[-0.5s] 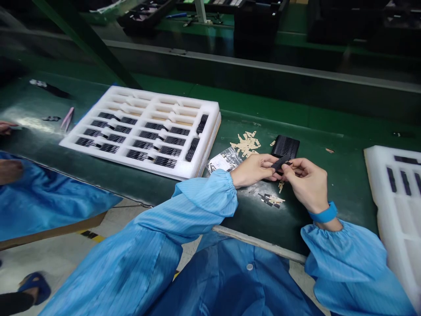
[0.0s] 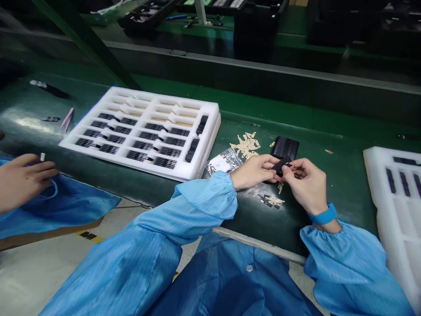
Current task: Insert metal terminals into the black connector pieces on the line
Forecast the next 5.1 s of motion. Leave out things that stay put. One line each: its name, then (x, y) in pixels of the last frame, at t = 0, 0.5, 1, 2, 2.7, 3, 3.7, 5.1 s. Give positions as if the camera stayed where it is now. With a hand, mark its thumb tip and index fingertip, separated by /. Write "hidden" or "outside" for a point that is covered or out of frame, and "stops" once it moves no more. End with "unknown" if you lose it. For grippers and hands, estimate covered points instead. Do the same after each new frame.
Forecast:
left hand: (278, 175)/(284, 166) (278, 171)/(278, 168) (276, 170)/(278, 164) (280, 173)/(280, 167) (281, 169)/(278, 165) (286, 168)/(281, 165) stops
right hand: (282, 167)/(286, 169) (289, 163)/(296, 161) (284, 167)/(286, 164) (286, 168)/(290, 168) (288, 163)/(291, 165) (289, 163)/(293, 166) (287, 170)/(291, 166) (300, 158)/(292, 154)

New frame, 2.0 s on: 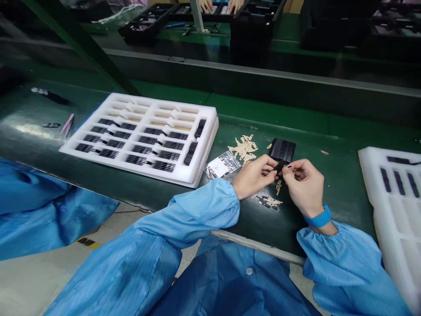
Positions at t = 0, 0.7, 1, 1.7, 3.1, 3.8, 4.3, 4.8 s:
black connector strip: (278, 167) (276, 169) (277, 169) (277, 169) (278, 169) (281, 176) (280, 170) (309, 145)
left hand: (277, 174)/(277, 169) (278, 171)/(275, 166) (283, 169)/(278, 167) (281, 168)/(279, 166) (283, 168)/(278, 166) (286, 173)/(280, 171) (282, 168)/(279, 166) (279, 172)/(280, 179)
right hand: (283, 169)/(287, 170) (285, 165)/(287, 167) (286, 164)/(289, 167) (284, 171)/(287, 167) (296, 160)/(288, 156) (297, 162)/(282, 166) (289, 163)/(282, 160) (308, 154)/(307, 155)

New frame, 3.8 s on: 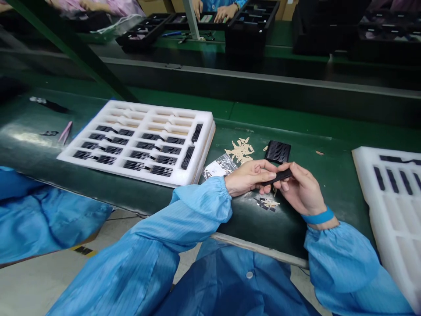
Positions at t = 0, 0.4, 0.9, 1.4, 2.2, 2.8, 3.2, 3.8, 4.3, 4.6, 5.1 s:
black connector strip: (276, 177) (276, 171) (303, 146) hidden hidden hidden hidden hidden hidden hidden hidden
stack of black connector strips: (278, 152) (278, 152) (278, 152) (278, 152) (301, 153) stops
pile of beige scraps: (241, 150) (241, 150) (241, 150) (241, 150) (243, 151) (242, 153) (242, 153) (243, 154) (248, 167) (243, 172) (246, 176)
small clear plastic bag with label: (219, 168) (219, 168) (219, 168) (219, 168) (221, 162) (222, 158) (219, 156) (215, 154) stops
small bunch of black and beige terminals: (267, 204) (267, 204) (267, 204) (267, 204) (267, 204) (276, 200) (282, 198) (299, 204) hidden hidden hidden
left hand: (280, 175)/(276, 173) (278, 169)/(275, 168) (275, 173)/(277, 181) (255, 152)/(257, 156) (241, 149)/(238, 140) (222, 166)/(221, 154) (229, 155)/(231, 145) (262, 159)/(261, 148) (239, 185)/(248, 177) (224, 174)/(228, 165) (216, 171)/(222, 161)
right hand: (291, 164)/(278, 167) (285, 165)/(278, 161) (303, 155)/(302, 156) (305, 154)/(302, 156) (294, 161)/(305, 141) (258, 210)/(247, 202) (289, 215)/(279, 207) (295, 209)/(290, 194) (249, 155)/(249, 147) (234, 154)/(234, 146) (230, 175)/(228, 165)

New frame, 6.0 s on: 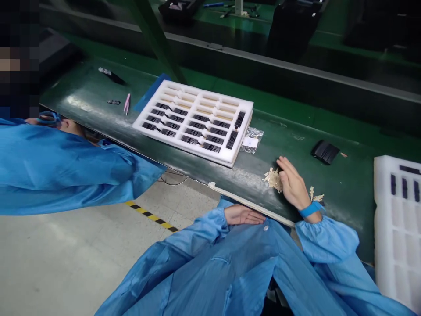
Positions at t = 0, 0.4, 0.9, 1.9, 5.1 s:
pile of beige scraps: (274, 179) hidden hidden (254, 221) hidden
left hand: (255, 210)/(263, 217) (259, 203)/(272, 208) (260, 203)/(269, 207) (262, 211)/(268, 210) unknown
right hand: (279, 175)/(273, 163) (263, 210)/(253, 197) (263, 220)/(253, 203) (268, 234)/(255, 216) unknown

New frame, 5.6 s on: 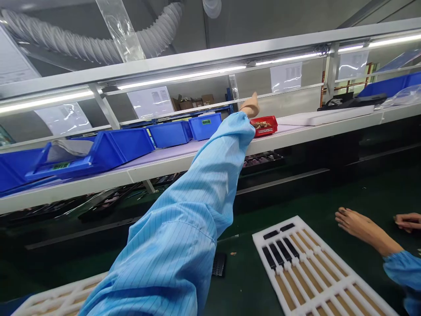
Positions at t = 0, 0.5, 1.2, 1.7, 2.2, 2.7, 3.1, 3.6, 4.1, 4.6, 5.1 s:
small black and gold terminal: hidden hidden hidden hidden outside (202, 294) (201, 292) (201, 290) (202, 289) (198, 296) (198, 300)
right hand: (356, 192)/(348, 212) outside outside outside outside (202, 295)/(205, 289) (200, 295)/(203, 297) (201, 295)/(203, 299) (203, 292)/(206, 296) (201, 294)/(202, 294) (200, 299)/(200, 303)

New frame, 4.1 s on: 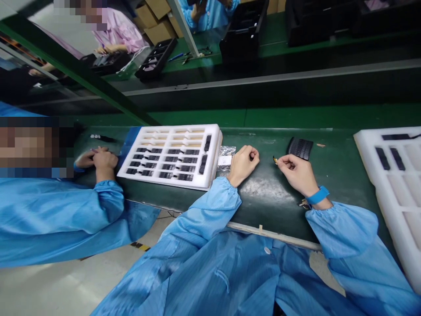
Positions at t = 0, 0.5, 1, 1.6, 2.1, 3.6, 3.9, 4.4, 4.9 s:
stack of black connector strips: (301, 148) (301, 148) (301, 148) (301, 148) (301, 148) (291, 151) (297, 150) stops
small black and gold terminal: (275, 160) (273, 163) (272, 165) (259, 147) (269, 157) hidden hidden hidden hidden
left hand: (256, 154)/(257, 155) (270, 164)/(269, 163) (270, 167)/(272, 166) (258, 151)/(257, 150) (265, 159)/(264, 156) (274, 159)/(275, 163) (274, 162)/(273, 159) (276, 165)/(275, 162) (277, 165)/(275, 162)
right hand: (278, 162)/(278, 165) (278, 163)/(277, 163) (276, 165)/(274, 167) (286, 159)/(282, 159) (279, 160)/(277, 162) (292, 163)/(295, 144) (280, 168)/(282, 153) (280, 163)/(284, 164) (281, 162)/(285, 163)

